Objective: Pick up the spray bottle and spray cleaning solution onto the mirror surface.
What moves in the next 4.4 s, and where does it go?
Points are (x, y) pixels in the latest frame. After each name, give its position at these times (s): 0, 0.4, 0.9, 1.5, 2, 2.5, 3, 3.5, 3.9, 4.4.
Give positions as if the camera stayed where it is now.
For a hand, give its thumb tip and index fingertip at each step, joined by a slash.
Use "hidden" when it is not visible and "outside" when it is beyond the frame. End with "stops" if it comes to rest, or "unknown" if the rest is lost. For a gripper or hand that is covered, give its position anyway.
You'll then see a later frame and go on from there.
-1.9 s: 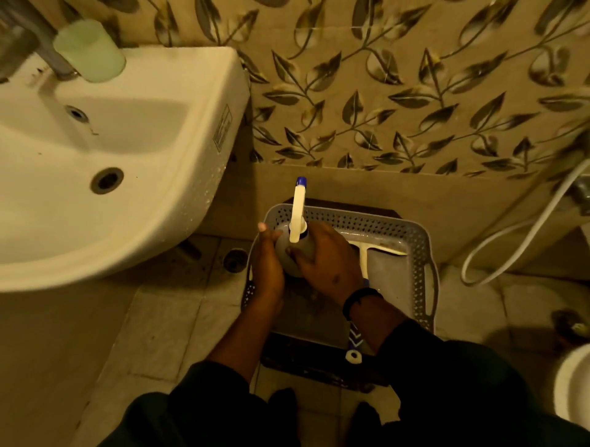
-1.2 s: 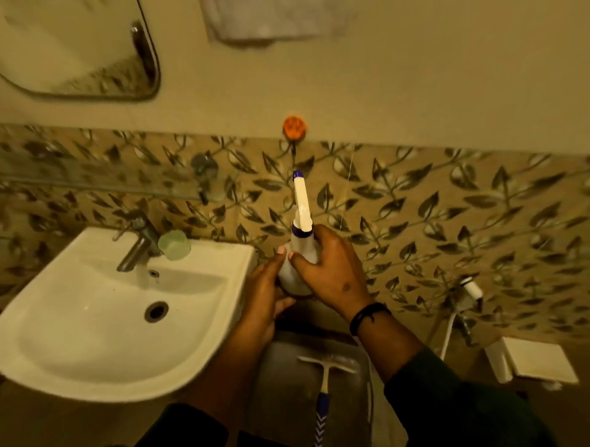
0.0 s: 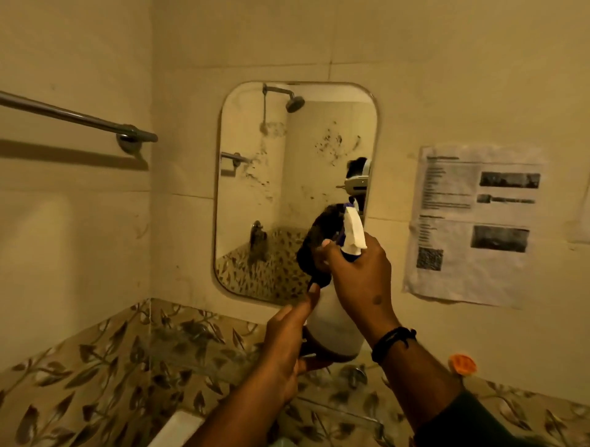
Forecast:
translucent spray bottle with white trigger head: (338, 300) (309, 285) (270, 221) (265, 201) (275, 205) (281, 205) (290, 204) (290, 200) (287, 205) (281, 208)
left hand: (317, 288)/(320, 303) (280, 275)/(292, 289) (252, 220)/(258, 231) (224, 151)/(225, 123) (217, 164)/(226, 130) stops
right hand: (326, 239)/(336, 241) (296, 228)/(300, 228) (261, 161)/(261, 161) (248, 147)/(257, 144) (250, 143)/(265, 149) (254, 147)/(268, 147) (262, 146)/(278, 139) (261, 144)/(278, 143) (256, 150)/(272, 142) (251, 152)/(266, 149)

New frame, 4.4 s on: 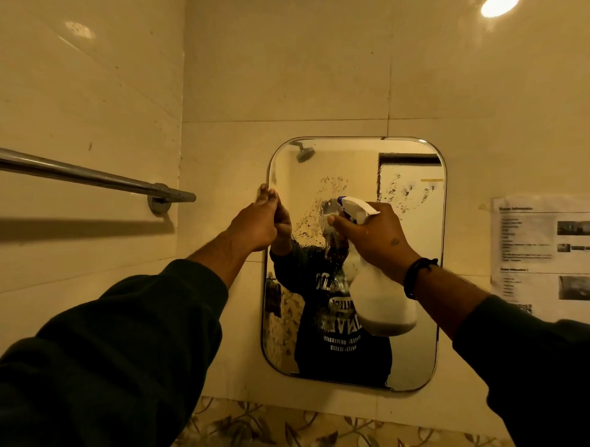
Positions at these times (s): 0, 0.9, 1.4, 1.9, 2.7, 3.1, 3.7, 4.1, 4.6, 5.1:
translucent spray bottle with white trigger head: (381, 277) (396, 283) (405, 276) (426, 280) (444, 279) (449, 282) (442, 282) (445, 286) (450, 292) (447, 301)
right hand: (332, 213)/(340, 207) (348, 218)/(355, 210) (368, 208)/(377, 201) (393, 217)/(401, 216) (423, 209)/(422, 209) (422, 213)/(416, 218) (422, 208)/(427, 218) (423, 209)/(418, 218) (433, 216)/(430, 226) (423, 224)/(420, 236)

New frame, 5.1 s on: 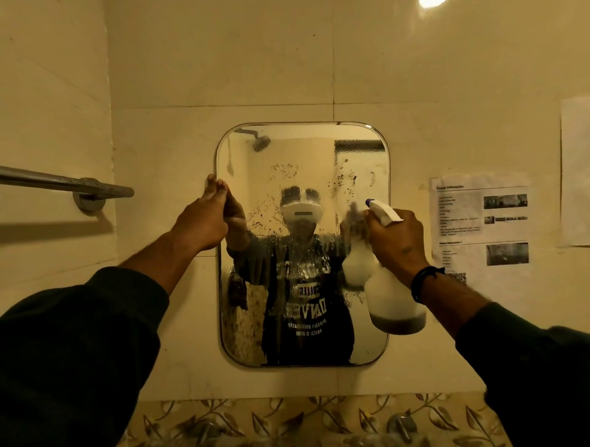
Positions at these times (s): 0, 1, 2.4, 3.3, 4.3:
translucent spray bottle with white trigger head: (393, 277) (334, 293) (277, 308) (337, 318) (383, 320)
right hand: (369, 206)/(367, 218) (297, 219)/(296, 220) (260, 230)/(260, 239) (316, 241)/(316, 242) (368, 241)/(364, 254)

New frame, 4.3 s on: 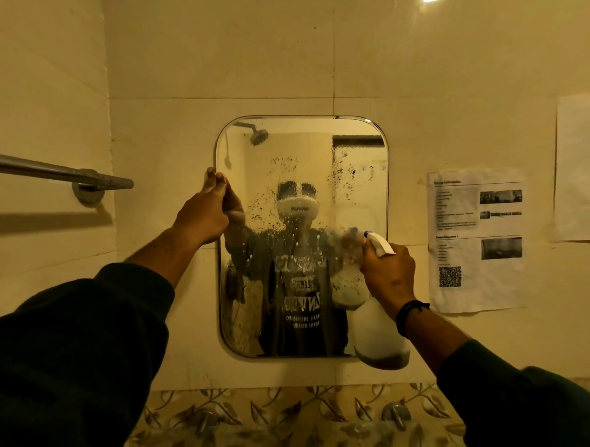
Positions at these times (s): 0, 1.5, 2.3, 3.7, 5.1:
translucent spray bottle with white trigger head: (380, 312) (336, 363) (291, 373) (332, 386) (393, 378)
right hand: (366, 235)/(362, 247) (303, 284)/(303, 295) (254, 294)/(258, 305) (299, 306)/(299, 314) (371, 299)/(368, 305)

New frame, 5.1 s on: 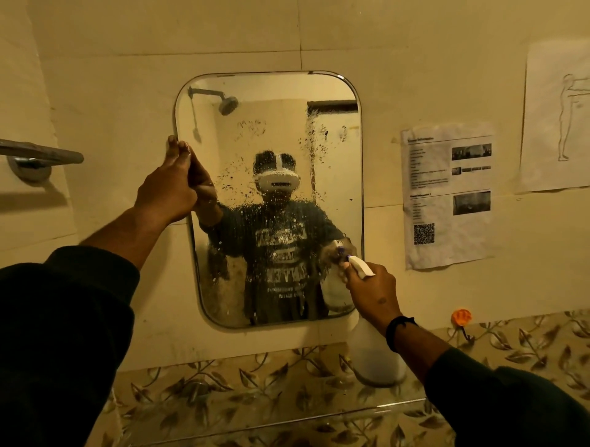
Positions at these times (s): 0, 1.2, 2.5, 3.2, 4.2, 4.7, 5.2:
translucent spray bottle with white trigger head: (372, 332) (384, 369) (334, 384) (290, 394) (286, 370) (317, 352) (331, 325)
right hand: (349, 261)/(347, 267) (344, 296)/(350, 304) (286, 312)/(289, 319) (245, 320)/(249, 333) (245, 298)/(248, 309) (283, 279)/(282, 287) (301, 256)/(300, 263)

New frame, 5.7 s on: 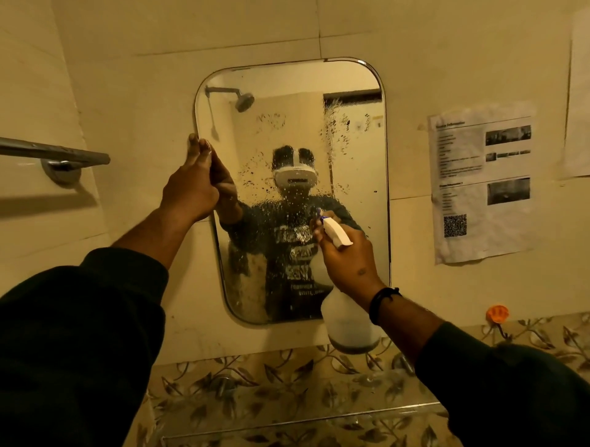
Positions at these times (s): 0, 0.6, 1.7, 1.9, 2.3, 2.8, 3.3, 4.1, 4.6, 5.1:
translucent spray bottle with white trigger head: (348, 299) (346, 288) (368, 233) (379, 217) (382, 195) (405, 180) (400, 180) (392, 174) (383, 169) (356, 185)
right hand: (322, 230)/(321, 231) (310, 218)/(315, 217) (337, 164)/(338, 170) (342, 149)/(348, 146) (358, 138)/(364, 132) (361, 126)/(370, 125) (361, 127)/(364, 128) (350, 121)/(359, 115) (332, 128)/(352, 110) (302, 149)/(312, 127)

